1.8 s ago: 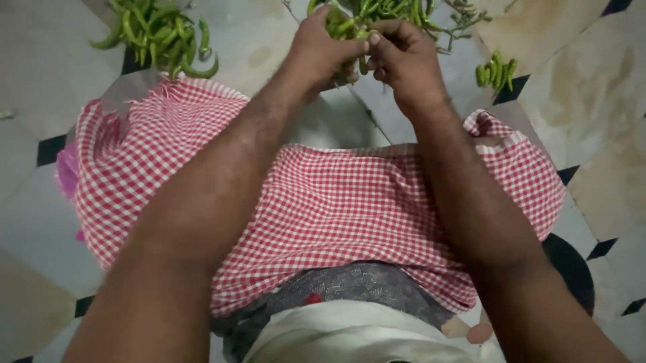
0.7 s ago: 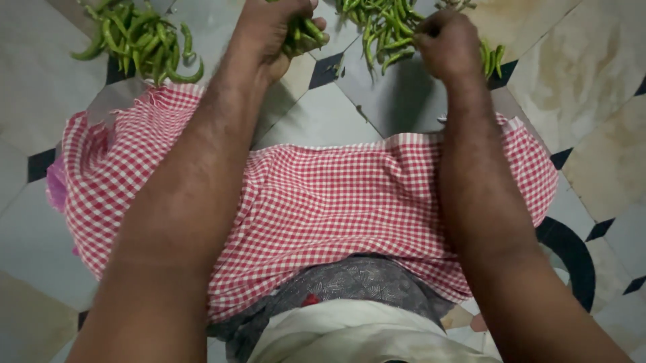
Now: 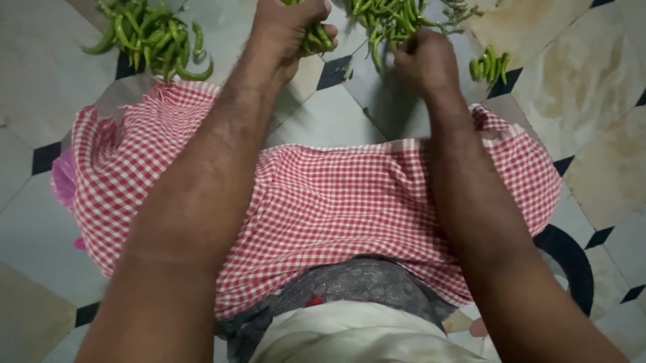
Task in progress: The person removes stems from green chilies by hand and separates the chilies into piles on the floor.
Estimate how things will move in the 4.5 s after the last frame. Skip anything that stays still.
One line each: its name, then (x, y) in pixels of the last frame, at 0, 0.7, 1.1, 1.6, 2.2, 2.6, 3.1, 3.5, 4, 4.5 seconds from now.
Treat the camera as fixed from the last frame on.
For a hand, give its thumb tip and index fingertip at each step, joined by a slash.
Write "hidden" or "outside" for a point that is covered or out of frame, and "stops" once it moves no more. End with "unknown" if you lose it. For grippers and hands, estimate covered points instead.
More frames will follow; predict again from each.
bunch of green chilies: (314, 33) (319, 23) (323, 25) (323, 27) (318, 27) (324, 26) (342, 33) (345, 34) (352, 34) (330, 38)
short green chili: hidden hidden (530, 46) (512, 50) (490, 55) (507, 75) stops
slender green chili: (432, 55) (432, 55) (432, 55) (432, 55) (432, 55) (409, 52) (378, 48) (374, 42) (377, 39) hidden
left hand: (326, 4)/(319, 4) (337, 13)/outside (342, 15)/outside (348, 20)/(335, 5) (340, 14)/(331, 5) (348, 26)/(335, 2) (360, 42)/(350, 8) (369, 50)/(358, 21) (371, 54)/(366, 31) (351, 35)/(343, 11)
right hand: (396, 51)/(406, 50) outside/(475, 10) (524, 46)/(528, 50) (450, 57)/(450, 43) (478, 63)/(492, 51) (403, 47)/(400, 37) (375, 43)/(376, 39) (374, 36)/(373, 42) (382, 32)/(380, 42) (464, 14)/(474, 13)

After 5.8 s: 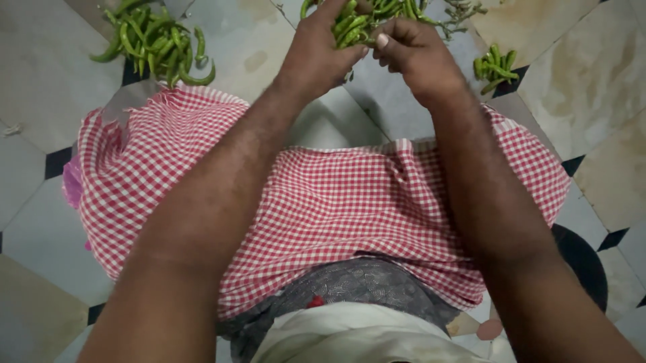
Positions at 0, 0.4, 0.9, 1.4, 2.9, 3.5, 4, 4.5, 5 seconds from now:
bunch of green chilies: (350, 28) (338, 25) (322, 37) (334, 17) (315, 41) (332, 35) (338, 43) (340, 42) (333, 37)
left hand: (366, 47)/(360, 6) (356, 45)/(347, 13) (339, 34)/(325, 0) (350, 29)/outside (338, 35)/(325, 7) (352, 57)/(338, 18) (359, 62)/(354, 24) (358, 62)/(357, 26) (354, 45)/(348, 13)
right hand: (377, 39)/(375, 44) (442, 6)/(444, 2) (392, 52)/(407, 42) (384, 40)/(394, 39) (386, 40)/(389, 34) (358, 46)/(357, 48) (366, 39)/(368, 50) (365, 43)/(369, 52) (404, 17)/(401, 21)

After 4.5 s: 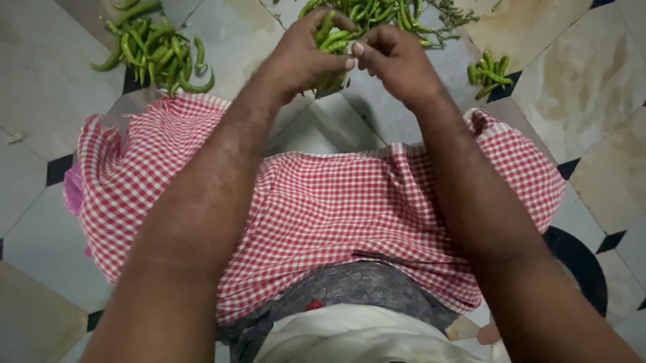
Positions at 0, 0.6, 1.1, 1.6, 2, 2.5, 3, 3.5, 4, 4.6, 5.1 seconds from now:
bunch of green chilies: (333, 46) (327, 42) (308, 42) (296, 34) (310, 47) (312, 46) (311, 44) (307, 42) (311, 42) (314, 48) (321, 48)
left hand: (352, 66)/(349, 30) (347, 49)/(340, 17) (322, 26)/(314, 8) (312, 21)/(302, 5) (331, 40)/(325, 18) (335, 44)/(320, 16) (333, 38)/(316, 10) (328, 34)/(310, 8) (328, 43)/(312, 16) (336, 49)/(323, 22) (339, 45)/(331, 17)
right hand: (358, 47)/(363, 56) (397, 21)/(394, 24) (364, 53)/(381, 52) (389, 25)/(399, 20) (344, 55)/(349, 48) (384, 15)/(389, 11) (364, 39)/(378, 34) (375, 71)/(384, 61) (357, 48)/(360, 42) (339, 42)/(347, 40) (349, 34)/(348, 36)

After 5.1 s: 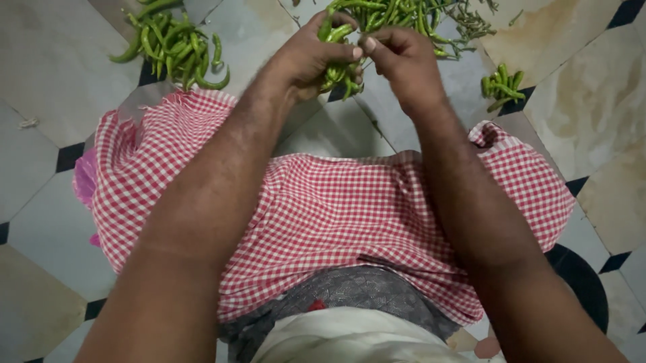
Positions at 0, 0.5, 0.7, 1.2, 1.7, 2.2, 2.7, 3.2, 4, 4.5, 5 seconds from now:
bunch of green chilies: (339, 53) (335, 45) (333, 39) (136, 44) (154, 31) hidden hidden hidden hidden hidden hidden
small bunch of green chilies: hidden hidden hidden hidden hidden hidden hidden (385, 61) (364, 64) (358, 69) (351, 64)
left hand: (358, 52)/(351, 24) (356, 41)/(344, 19) (347, 33)/(335, 21) (149, 61)/(125, 39) (168, 48)/(144, 18) (252, 12)/outside (351, 74)/(335, 52) (362, 74)/(355, 41) (370, 70)/(363, 62) (362, 75)/(358, 76) (352, 69)/(348, 66)
right hand: (368, 42)/(366, 44) (517, 62)/(524, 62) (524, 89)/(535, 96) (495, 62)/(504, 70) (503, 56)/(506, 59) (418, 53)/(436, 32) (407, 80)/(420, 61) (395, 67)/(392, 57) (379, 63)/(379, 63) (368, 67)/(370, 64) (451, 22)/(456, 16)

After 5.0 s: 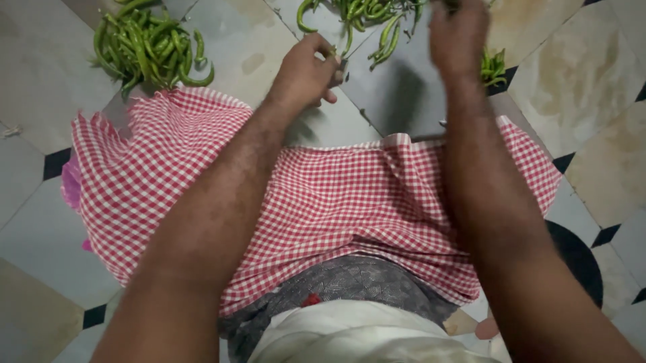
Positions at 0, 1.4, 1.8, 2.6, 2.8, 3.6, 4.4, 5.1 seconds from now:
small bunch of green chilies: (334, 54) (326, 59) (314, 49) (311, 45) (306, 49) (300, 42) (311, 42) (313, 45)
left hand: (335, 60)/(331, 56) (329, 50)/(325, 57) (343, 50)/(337, 54) (342, 43)/(334, 42) (322, 41)/(319, 41) (323, 38)/(317, 48) (331, 42)/(329, 42) (310, 24)/(315, 28)
right hand: (434, 7)/outside (340, 64)/(343, 57) (349, 44)/(352, 45) (408, 1)/(408, 9) (436, 8)/(445, 1) (358, 51)/(365, 43) (345, 43)/(348, 34) outside/(435, 7)

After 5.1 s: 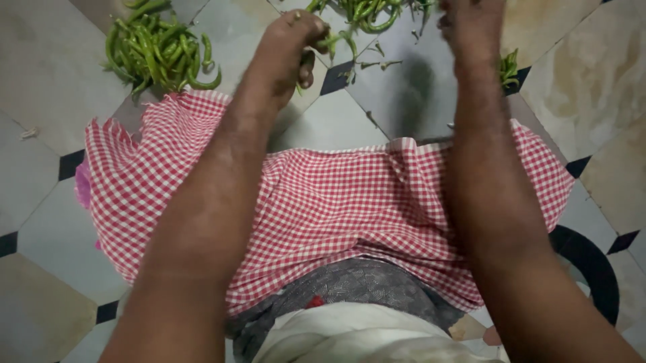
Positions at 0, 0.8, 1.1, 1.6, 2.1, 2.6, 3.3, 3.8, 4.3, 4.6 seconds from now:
small bunch of green chilies: (321, 46) (305, 54) (326, 50) (334, 56) (319, 65) (315, 55) (326, 67) (327, 66) (314, 45) (308, 46)
curved green chili: hidden hidden hidden hidden hidden hidden hidden hidden (372, 31) (358, 57)
left hand: (318, 26)/(323, 29) (326, 30)/(310, 32) (347, 59)/(337, 49) (351, 65)/(340, 56) (330, 33)/(327, 43) (332, 29)/(325, 39) (348, 54)/(343, 65) (349, 50)/(345, 61) (339, 43)/(326, 42) (330, 43)/(319, 43)
right hand: outside/(447, 5) (357, 56)/(365, 52) (354, 42)/(355, 46) (353, 51)/(353, 60) (463, 10)/(470, 0) (438, 9)/(447, 5) (348, 50)/(349, 46) (377, 30)/(374, 31) (384, 42)/(385, 25) (372, 49)/(379, 35)

